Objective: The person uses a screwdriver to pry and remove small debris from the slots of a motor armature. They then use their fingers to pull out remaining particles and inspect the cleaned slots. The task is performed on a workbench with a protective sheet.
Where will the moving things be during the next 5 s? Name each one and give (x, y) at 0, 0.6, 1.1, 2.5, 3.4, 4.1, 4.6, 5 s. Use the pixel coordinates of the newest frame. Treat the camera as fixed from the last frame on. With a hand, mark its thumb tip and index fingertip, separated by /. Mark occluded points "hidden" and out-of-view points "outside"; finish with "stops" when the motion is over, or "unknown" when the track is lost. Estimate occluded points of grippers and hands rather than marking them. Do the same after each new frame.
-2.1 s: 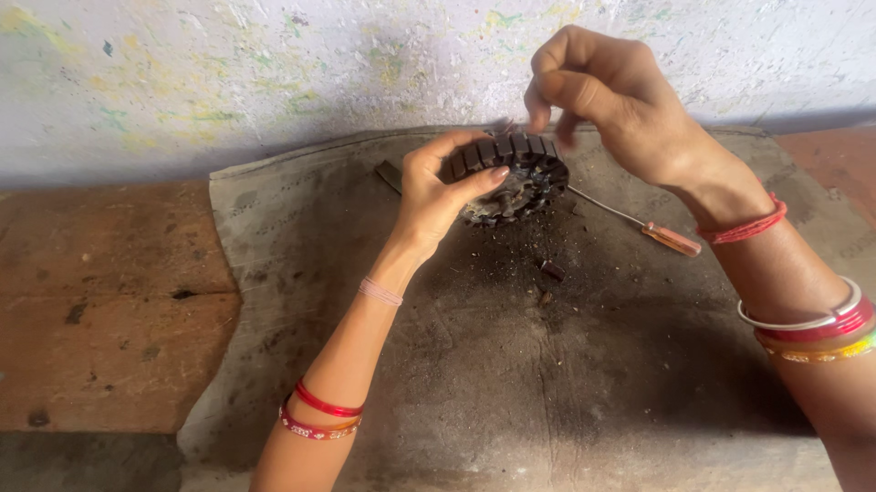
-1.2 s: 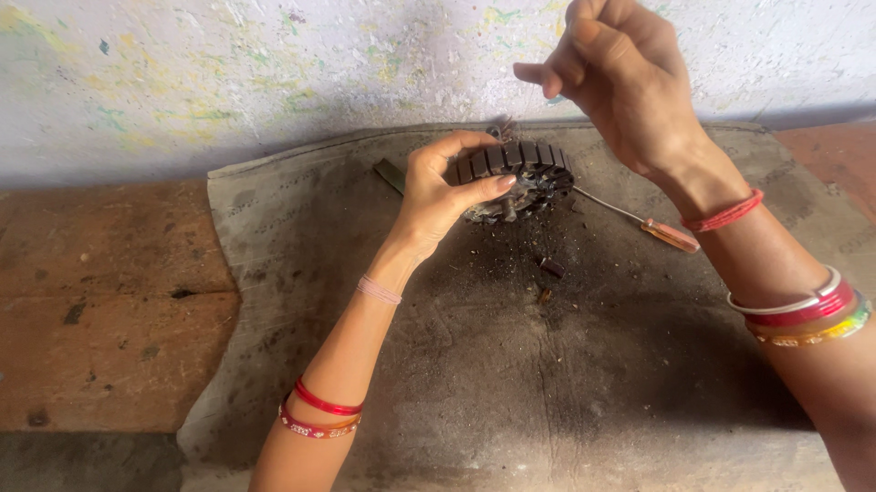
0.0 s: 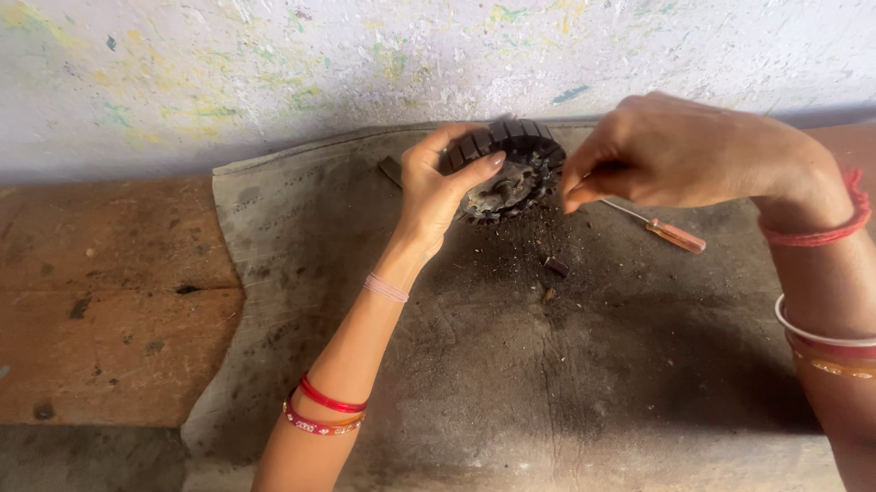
right hand: (574, 191)/(562, 195) (608, 61)/(596, 80) (553, 85)/(524, 67) (565, 92)/(567, 105) (553, 102)/(546, 112) (562, 62)/(544, 65) (543, 146)/(555, 118) (534, 189)/(549, 189)

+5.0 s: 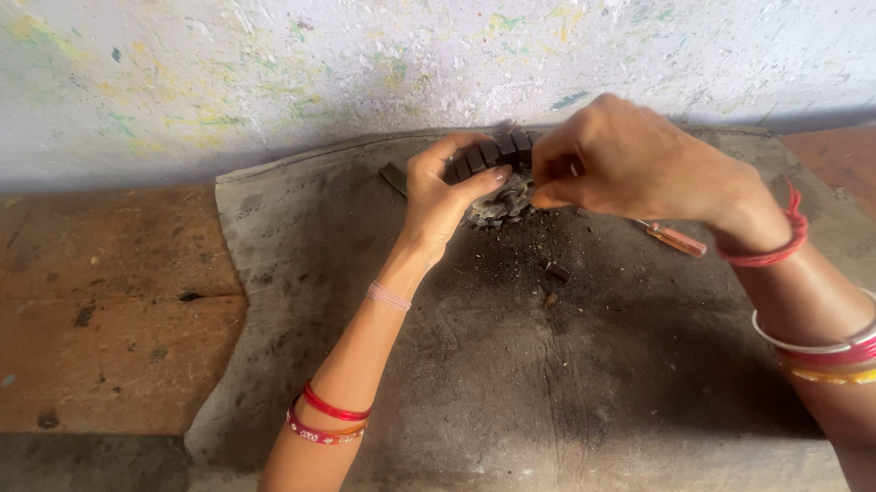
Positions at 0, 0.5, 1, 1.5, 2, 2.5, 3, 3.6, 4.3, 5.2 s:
black slotted motor armature: (504, 179) (508, 180) (512, 182) (512, 192) (515, 177) (530, 172) (510, 189) (511, 192) (511, 192) (496, 199)
left hand: (503, 177)/(497, 148) (500, 172)/(493, 142) (503, 164)/(494, 156) (501, 178)/(509, 157) (492, 146)/(502, 115) (623, 192)/(512, 90) (518, 245)/(520, 116) (530, 247)/(520, 121) (536, 253)/(518, 128) (523, 86)/(523, 91)
right hand: (533, 196)/(548, 196) (579, 82)/(589, 85) (578, 85)/(582, 108) (604, 32)/(616, 58) (622, 19)/(614, 46) (571, 57)/(566, 81) (617, 35)/(611, 57) (541, 76)/(539, 101) (567, 46)/(548, 52) (563, 72)/(528, 57)

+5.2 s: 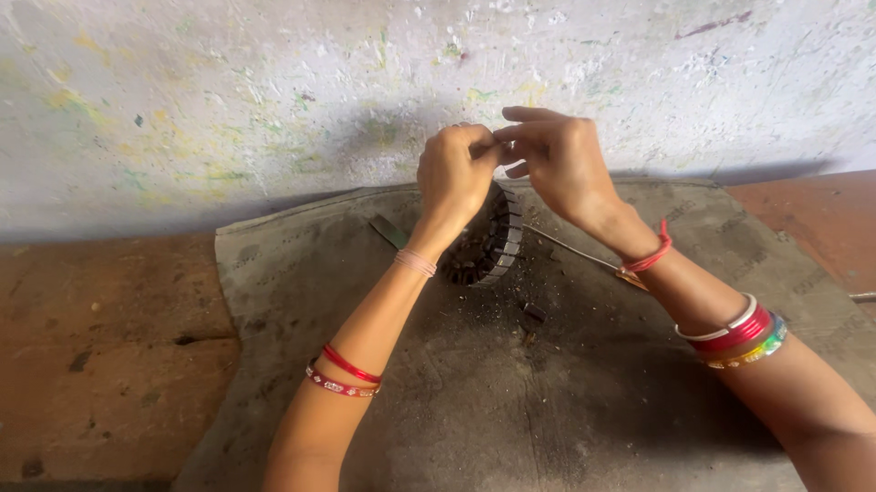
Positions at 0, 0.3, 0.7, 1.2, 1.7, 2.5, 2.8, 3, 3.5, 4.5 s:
left hand: (497, 149)/(498, 153) (504, 146)/(503, 153) (625, 290)/(610, 273) (709, 376)/(707, 370) (610, 234)/(619, 234) (499, 148)/(498, 153) (504, 138)/(503, 139) (497, 131)/(495, 135) (488, 121)/(490, 132) (493, 127)/(489, 139)
right hand: (526, 138)/(498, 127) (520, 142)/(513, 133) (532, 156)/(527, 134) (515, 171)/(502, 161) (512, 173)/(507, 161) (565, 106)/(569, 64) (500, 173)/(493, 103) (496, 180)/(491, 163) (514, 189)/(506, 184) (534, 156)/(516, 89)

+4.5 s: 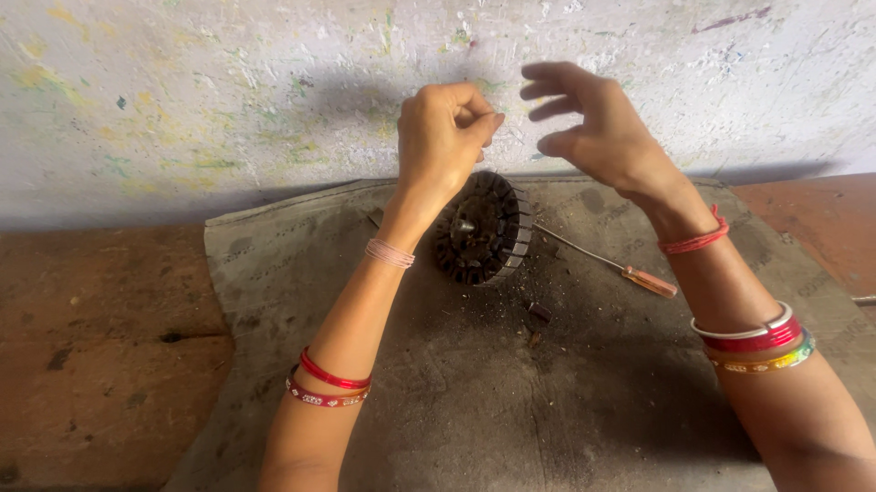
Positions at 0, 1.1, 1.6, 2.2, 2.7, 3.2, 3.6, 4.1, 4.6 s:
left hand: (498, 113)/(493, 125) (510, 133)/(511, 146) (516, 133)/(518, 132) (496, 114)/(498, 113) (511, 145)/(513, 148) (505, 139)/(517, 144) (498, 156)/(499, 157) (512, 147)/(513, 144) (523, 150)/(521, 152)
right hand: (541, 144)/(524, 72) (528, 120)/(525, 121) (539, 154)/(534, 153) (501, 156)/(494, 127) (526, 123)/(522, 123) (528, 116)/(523, 123) (524, 145)/(520, 151) (529, 155)/(530, 159) (518, 162)/(503, 128)

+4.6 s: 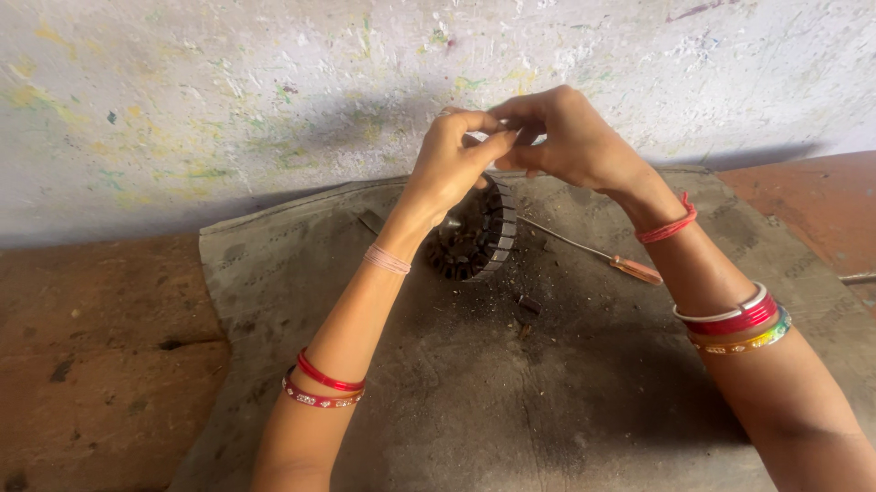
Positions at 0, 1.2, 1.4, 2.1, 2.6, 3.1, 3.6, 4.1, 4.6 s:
left hand: (508, 142)/(507, 144) (495, 144)/(482, 125) (486, 131)/(475, 122) (520, 160)/(513, 154) (535, 174)/(530, 156) (528, 142)/(526, 131) (533, 151)/(538, 142) (523, 165)/(516, 169) (514, 172)/(517, 180)
right hand: (504, 154)/(487, 122) (504, 149)/(502, 153) (503, 154)/(499, 162) (530, 166)/(524, 169) (543, 157)/(539, 176) (527, 167)/(530, 143) (567, 140)/(562, 138) (556, 146)/(550, 152) (546, 158)/(538, 168)

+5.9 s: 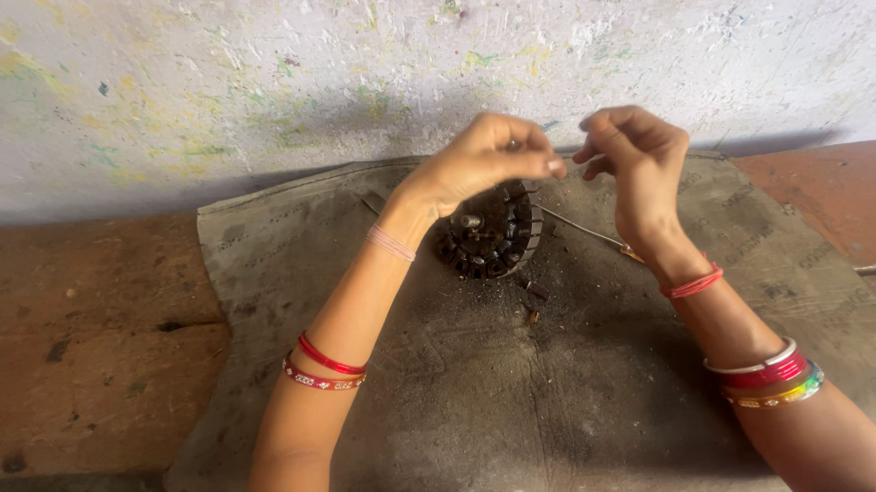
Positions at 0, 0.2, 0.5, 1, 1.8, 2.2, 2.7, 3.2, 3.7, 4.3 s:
left hand: (550, 170)/(553, 172) (540, 149)/(539, 153) (537, 141)/(543, 145) (538, 144)/(542, 148) (547, 158)/(552, 160) (531, 163)/(535, 163) (547, 158)/(543, 169) (544, 152)/(544, 156) (536, 151)/(535, 126) (535, 147)/(532, 129)
right hand: (596, 121)/(588, 126) (561, 157)/(555, 158) (572, 145)/(565, 156) (549, 175)/(544, 179) (579, 136)/(573, 143) (548, 189)/(545, 190) (564, 147)/(563, 149) (562, 163)/(559, 156) (550, 159)/(547, 152) (547, 163)/(550, 155)

